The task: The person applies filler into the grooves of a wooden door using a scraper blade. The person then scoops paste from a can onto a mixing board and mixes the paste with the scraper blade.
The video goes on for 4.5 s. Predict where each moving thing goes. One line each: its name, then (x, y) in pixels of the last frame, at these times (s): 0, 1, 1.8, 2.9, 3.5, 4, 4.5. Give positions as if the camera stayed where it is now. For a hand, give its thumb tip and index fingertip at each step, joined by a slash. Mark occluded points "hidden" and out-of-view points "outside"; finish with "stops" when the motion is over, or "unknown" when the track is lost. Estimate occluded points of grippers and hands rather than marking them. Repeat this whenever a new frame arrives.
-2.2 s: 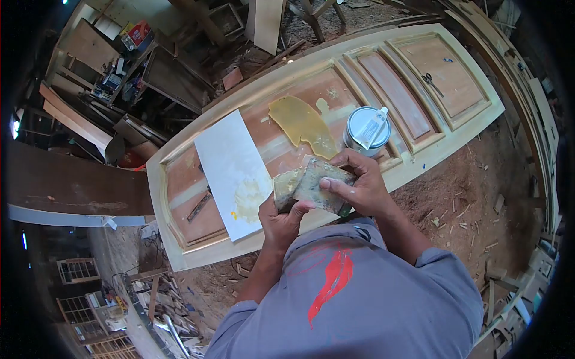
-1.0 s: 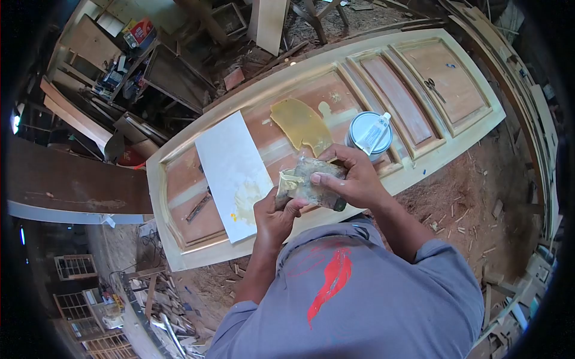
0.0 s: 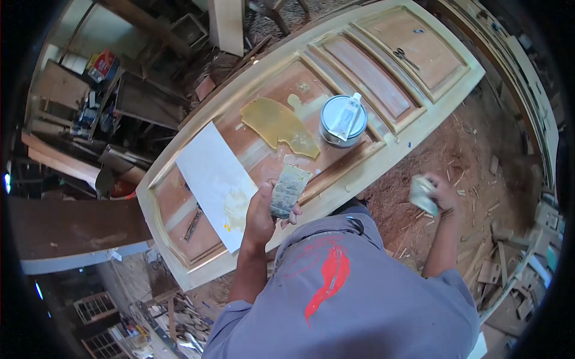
wide scraper with green handle: (424, 196) (346, 206) (342, 194) (337, 180) (340, 156) (326, 159) (309, 162)
narrow metal scraper blade: (288, 190) (313, 190) (306, 194) (300, 187) (301, 168) (284, 177) (264, 174)
left hand: (265, 185)/(290, 187) (326, 211)/(312, 195) (321, 209)/(307, 195) (319, 197)/(302, 187) (288, 181)/(289, 169) (262, 186)/(269, 182) (249, 186)/(248, 178)
right hand: (423, 190)/(423, 185) (345, 195)/(348, 184) (338, 188)/(339, 175) (334, 181)/(336, 165) (351, 163)/(347, 150) (352, 173)/(341, 183) (338, 160)/(324, 163)

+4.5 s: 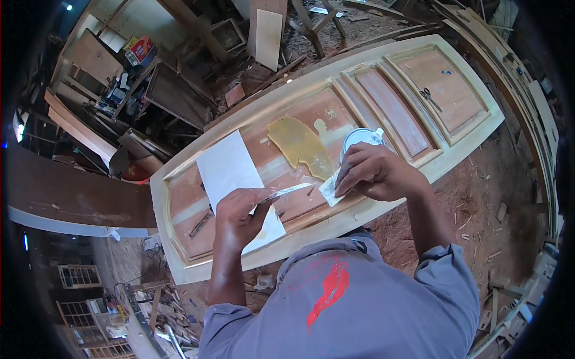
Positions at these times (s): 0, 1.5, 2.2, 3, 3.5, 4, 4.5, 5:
wide scraper with green handle: (332, 188) (330, 215) stops
narrow metal scraper blade: (287, 191) (281, 205) (406, 166) (414, 141) (396, 137) (365, 142) (361, 152) (371, 146)
round can lid with white tube on top: (364, 140) (364, 140) (364, 140) (373, 141) (359, 127) (351, 118) stops
left hand: (271, 199)/(272, 192) (274, 213)/(275, 208) (370, 177)/(348, 147) (386, 156)/(359, 120) (374, 131)/(355, 122) (360, 120)/(357, 120) (362, 121)/(359, 121) (358, 118)/(358, 121)
right hand: (355, 190)/(342, 191) (329, 212)/(331, 200) (396, 171)/(396, 168) (416, 148)/(416, 148) (403, 144)/(401, 137) (371, 145)/(368, 142) (362, 153)/(361, 149) (376, 144)/(377, 145)

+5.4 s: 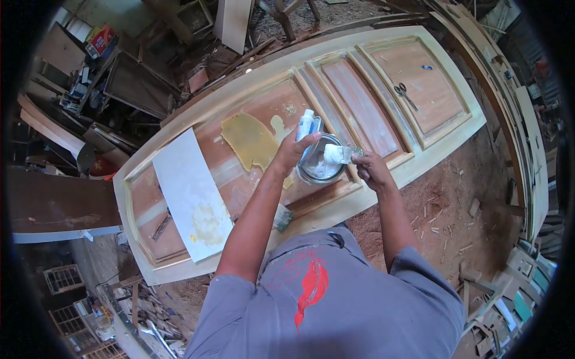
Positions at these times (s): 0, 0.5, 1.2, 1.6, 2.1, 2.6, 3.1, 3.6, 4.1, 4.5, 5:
narrow metal scraper blade: (343, 154) (341, 161) (336, 180) (351, 165) (337, 178) (237, 223) (192, 236) (198, 245) (180, 245) stops
round can lid with white tube on top: (308, 127) (313, 129) (321, 132) (321, 132) (319, 132) (313, 160) (296, 171) stops
left hand: (318, 133)/(317, 128) (324, 136)/(320, 129) (331, 145)/(318, 133) (334, 148)/(305, 130) (332, 146)/(320, 138) (330, 182)/(289, 135) (188, 253)/(182, 251) (187, 253)/(183, 251) outside outside (143, 281)/(142, 277)
right hand: (353, 154)/(353, 158) (353, 163)/(352, 167) (347, 177)/(352, 182) (362, 168)/(361, 168) (346, 180)/(347, 182) (245, 225)/(245, 224) (209, 239)/(194, 237) (206, 250)/(203, 246) (187, 249)/(181, 246) (191, 249)/(187, 247) (187, 247)/(182, 245)

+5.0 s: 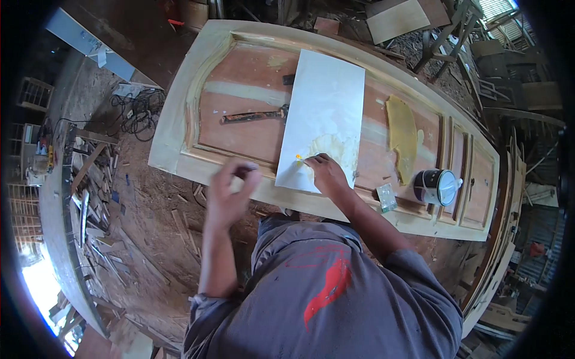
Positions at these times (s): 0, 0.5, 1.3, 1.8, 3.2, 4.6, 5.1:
narrow metal scraper blade: (305, 162) (299, 160) (341, 166) (326, 171) (302, 161) (317, 171) (315, 170)
left hand: (256, 177)/(251, 169) (283, 193)/(274, 175) (282, 187)/(274, 170) (282, 186)/(281, 165) stops
right hand: (315, 169)/(307, 162) (307, 168)/(299, 159) (345, 166)/(341, 160) (339, 178)/(329, 168) (312, 174)/(304, 169) (328, 184)/(318, 173) (325, 181)/(316, 173)

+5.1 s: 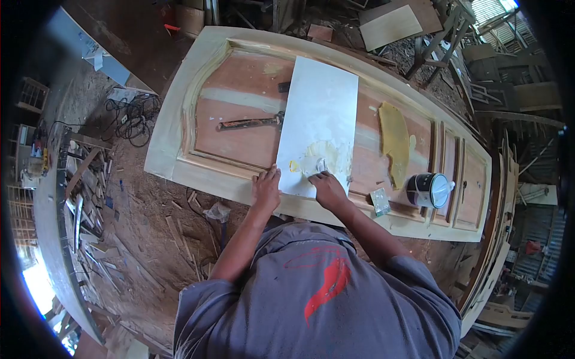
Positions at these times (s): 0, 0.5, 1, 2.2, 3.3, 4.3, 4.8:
narrow metal scraper blade: (311, 176) (321, 176) (316, 169) (326, 167) (315, 181) (328, 167) (328, 170)
right hand: (321, 186)/(311, 179) (331, 181)/(322, 172) (328, 174)/(322, 163) (335, 170)/(331, 163) (318, 187)/(315, 185) (336, 174)/(331, 168) (333, 176)/(328, 170)

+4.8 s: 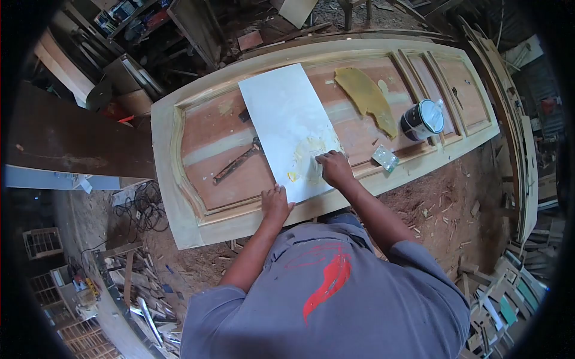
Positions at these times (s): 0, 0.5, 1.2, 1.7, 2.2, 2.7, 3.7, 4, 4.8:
narrow metal scraper blade: (319, 164) (323, 176) (319, 165) (318, 162) (313, 163) (313, 165) (319, 171) (309, 178) (310, 175)
right hand: (326, 167)/(319, 164) (331, 186)/(323, 177) (327, 165)/(321, 159) (327, 160)/(319, 156) (325, 171)/(315, 165) (321, 163)/(318, 163) (327, 175)/(321, 174) (317, 182)/(310, 182) (320, 179)/(310, 175)

